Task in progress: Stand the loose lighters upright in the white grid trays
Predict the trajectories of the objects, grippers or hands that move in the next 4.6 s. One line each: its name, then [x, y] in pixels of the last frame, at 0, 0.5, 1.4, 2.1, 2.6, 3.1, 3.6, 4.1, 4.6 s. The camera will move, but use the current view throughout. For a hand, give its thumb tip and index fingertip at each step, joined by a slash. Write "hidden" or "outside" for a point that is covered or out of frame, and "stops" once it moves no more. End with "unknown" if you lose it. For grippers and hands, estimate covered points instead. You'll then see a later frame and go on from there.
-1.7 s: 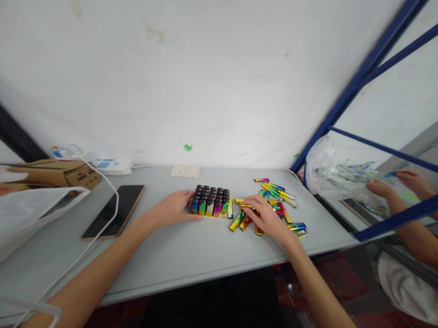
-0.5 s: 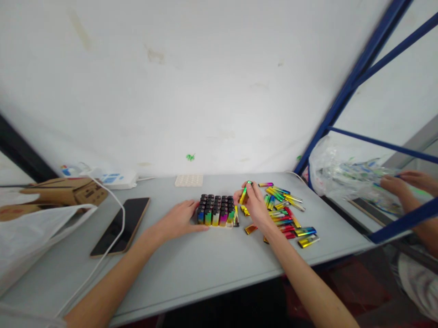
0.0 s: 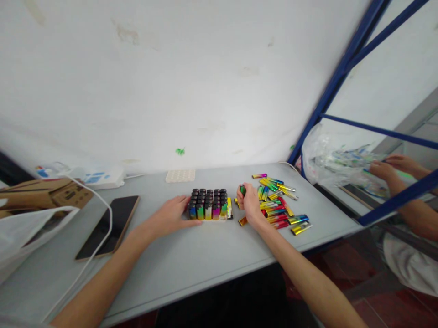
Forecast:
white grid tray full of lighters: [208, 207] [208, 207] [208, 207] [209, 207] [193, 196] [216, 172] stops
white grid tray: [181, 175] [181, 175] [181, 175] [181, 175] [181, 175] [181, 175] [188, 186] [215, 203] [212, 202]
green and gold lighter: [242, 190] [239, 192] [223, 213] [224, 213] [209, 200] [229, 171] [229, 172] [229, 172] hidden
silver and gold lighter: [229, 209] [229, 209] [229, 209] [229, 209] [229, 209] [229, 209] [231, 208] [240, 197] [237, 181]
left hand: [202, 222]/[196, 207] [201, 222]/[195, 208] [201, 222]/[198, 206] [200, 222]/[198, 206] [189, 212]/[182, 205] [213, 185]/[205, 177] [182, 201]/[183, 192] [207, 211]/[204, 187] [206, 215]/[202, 198]
right hand: [242, 180]/[242, 197] [241, 182]/[232, 198] [225, 214]/[229, 212] [218, 218]/[233, 216] [228, 213]/[223, 205] [229, 213]/[225, 205] [226, 215]/[227, 199] [236, 198]/[237, 186] [232, 181]/[237, 178]

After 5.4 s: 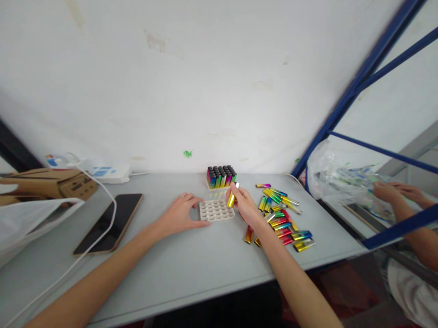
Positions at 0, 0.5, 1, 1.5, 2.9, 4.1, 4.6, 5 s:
silver and gold lighter: [233, 195] [235, 191] [232, 191] [215, 202] [209, 198] stops
green and gold lighter: [263, 203] [263, 203] [263, 203] [263, 203] [248, 200] [229, 199] [224, 197] [216, 202]
right hand: [231, 183]/[228, 198] [230, 186]/[235, 203] [225, 189]/[223, 196] [212, 202]/[213, 207] [247, 201]/[246, 200] [220, 192]/[227, 208] [219, 195]/[219, 204] [214, 202]/[217, 208]

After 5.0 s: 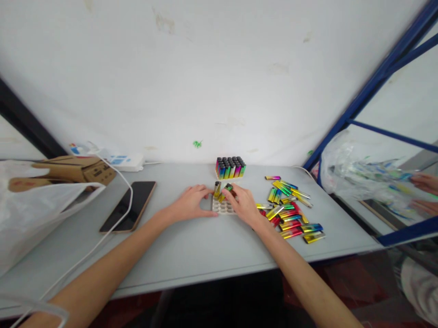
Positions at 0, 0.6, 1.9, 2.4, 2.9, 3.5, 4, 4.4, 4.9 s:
green and gold lighter: [279, 186] [279, 186] [261, 177] [236, 184] [234, 188] [235, 189] [227, 198] [220, 195] [219, 194]
right hand: [223, 191]/[225, 197] [213, 198]/[219, 193] [262, 171]/[259, 179] [236, 173]/[233, 189] [222, 183]/[222, 182] [226, 182]/[224, 182] [222, 190]/[223, 191] [217, 195]/[216, 193] [234, 185]/[239, 195]

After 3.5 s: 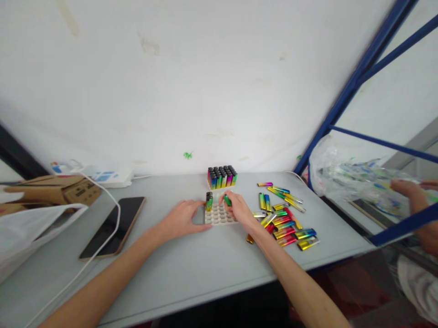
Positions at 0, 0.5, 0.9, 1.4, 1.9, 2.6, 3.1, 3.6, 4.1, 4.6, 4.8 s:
green and gold lighter: [227, 200] [218, 211] [212, 208] [210, 207] [210, 207] [210, 207] [210, 207] [210, 207] [210, 207] hidden hidden
magenta and gold lighter: [265, 184] [265, 184] [265, 184] [265, 184] [265, 185] [256, 182] [236, 191] [234, 196] [230, 197] [214, 208] [213, 211]
right hand: [217, 194]/[216, 194] [213, 203]/[215, 203] [208, 208]/[208, 205] [225, 197]/[231, 206] [268, 186]/[264, 185] [257, 173]/[257, 182] [234, 178]/[235, 197] [231, 183]/[232, 201] [221, 191]/[221, 186] [214, 206]/[215, 209] [213, 209]/[217, 212]

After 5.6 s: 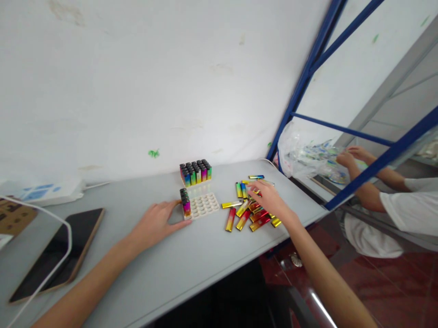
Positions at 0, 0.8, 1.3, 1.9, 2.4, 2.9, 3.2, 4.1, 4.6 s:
red and gold lighter: [257, 188] [254, 179] [202, 188] [198, 195] [187, 211] [185, 213] [186, 212] [185, 217] [185, 217]
green and gold lighter: [239, 190] [239, 190] [239, 190] [239, 190] [239, 190] [239, 190] [239, 190] [210, 187] [209, 188]
right hand: [249, 191]/[247, 190] [252, 174]/[253, 172] [206, 171]/[203, 191] [200, 181]/[194, 197] [187, 206]/[197, 212] [186, 210]/[195, 206] [181, 216]/[196, 212] [206, 177]/[206, 179] unknown

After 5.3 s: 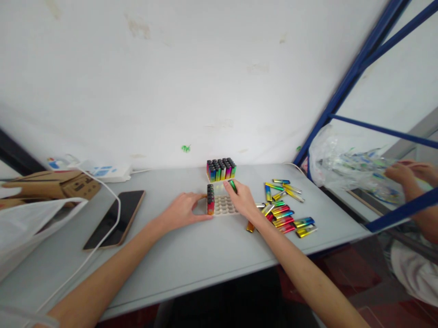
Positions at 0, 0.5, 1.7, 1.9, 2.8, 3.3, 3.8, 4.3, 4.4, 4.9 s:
green and gold lighter: [233, 186] [232, 188] [218, 192] stops
blue and gold lighter: [268, 192] [268, 192] [268, 192] [268, 192] [257, 184] [231, 186] [234, 190] [229, 191] [228, 198] [221, 197]
right hand: [225, 183]/[229, 193] [225, 184]/[227, 191] [216, 196]/[218, 198] [214, 199]/[218, 197] [253, 180]/[252, 178] [226, 178]/[222, 182] [233, 182]/[236, 196] [226, 185]/[227, 190] [223, 190]/[229, 196] [218, 198]/[223, 200]

